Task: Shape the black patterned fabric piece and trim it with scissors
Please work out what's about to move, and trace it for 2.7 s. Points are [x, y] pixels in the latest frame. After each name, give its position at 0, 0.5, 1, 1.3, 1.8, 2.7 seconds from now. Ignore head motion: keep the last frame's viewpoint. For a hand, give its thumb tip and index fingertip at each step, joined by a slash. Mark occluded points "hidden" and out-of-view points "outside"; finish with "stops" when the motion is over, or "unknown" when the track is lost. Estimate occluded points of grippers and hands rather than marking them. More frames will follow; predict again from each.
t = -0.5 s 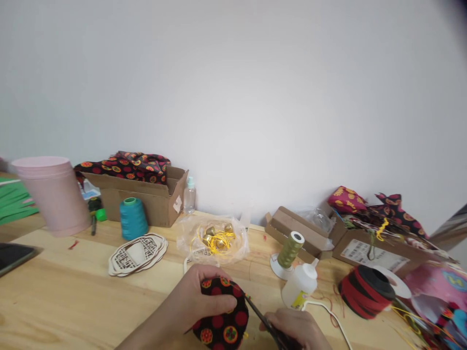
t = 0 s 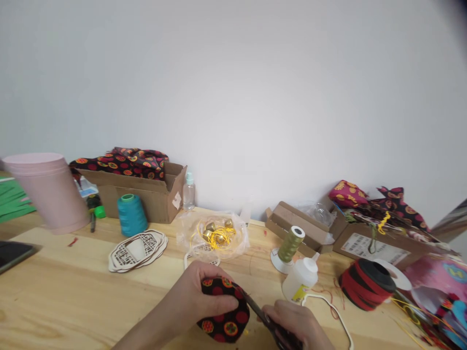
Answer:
left hand: [241, 304]/[237, 297] [239, 312]/[236, 304] [239, 311]/[238, 305] [238, 315]/[235, 311] [240, 319]/[237, 314] [241, 322]/[239, 324]
right hand: outside/[263, 335] outside/[266, 334] [272, 343]/[266, 326] [268, 332]/[258, 318] outside/[263, 317] outside/[260, 321]

